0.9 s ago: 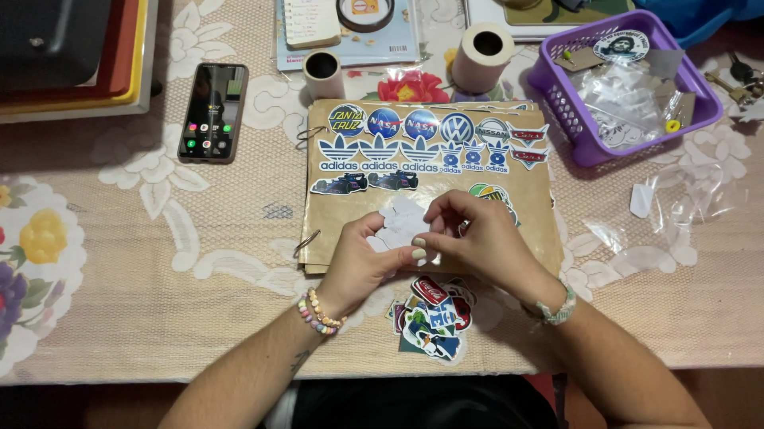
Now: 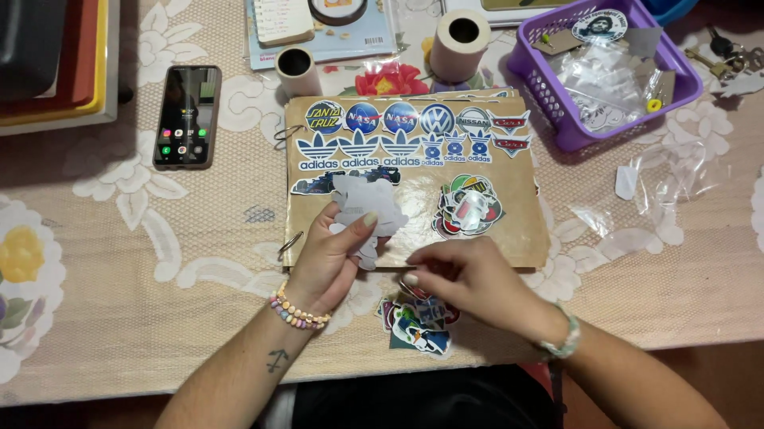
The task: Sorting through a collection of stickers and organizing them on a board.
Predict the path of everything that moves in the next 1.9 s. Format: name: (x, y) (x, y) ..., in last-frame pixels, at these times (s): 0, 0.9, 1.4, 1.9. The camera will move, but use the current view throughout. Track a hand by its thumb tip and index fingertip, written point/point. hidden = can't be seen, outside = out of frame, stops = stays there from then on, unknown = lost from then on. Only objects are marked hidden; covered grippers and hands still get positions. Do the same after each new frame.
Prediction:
stack of white-backed stickers: (366, 212) (357, 204) stops
small sticker with blue and olive print: hidden (382, 247) (468, 209) (490, 224)
left hand: (375, 214)/(366, 199) (363, 208)/(350, 193) stops
right hand: (415, 273)/(411, 260) (384, 249)/(381, 238) (475, 220)/(469, 208) (504, 245)/(495, 237)

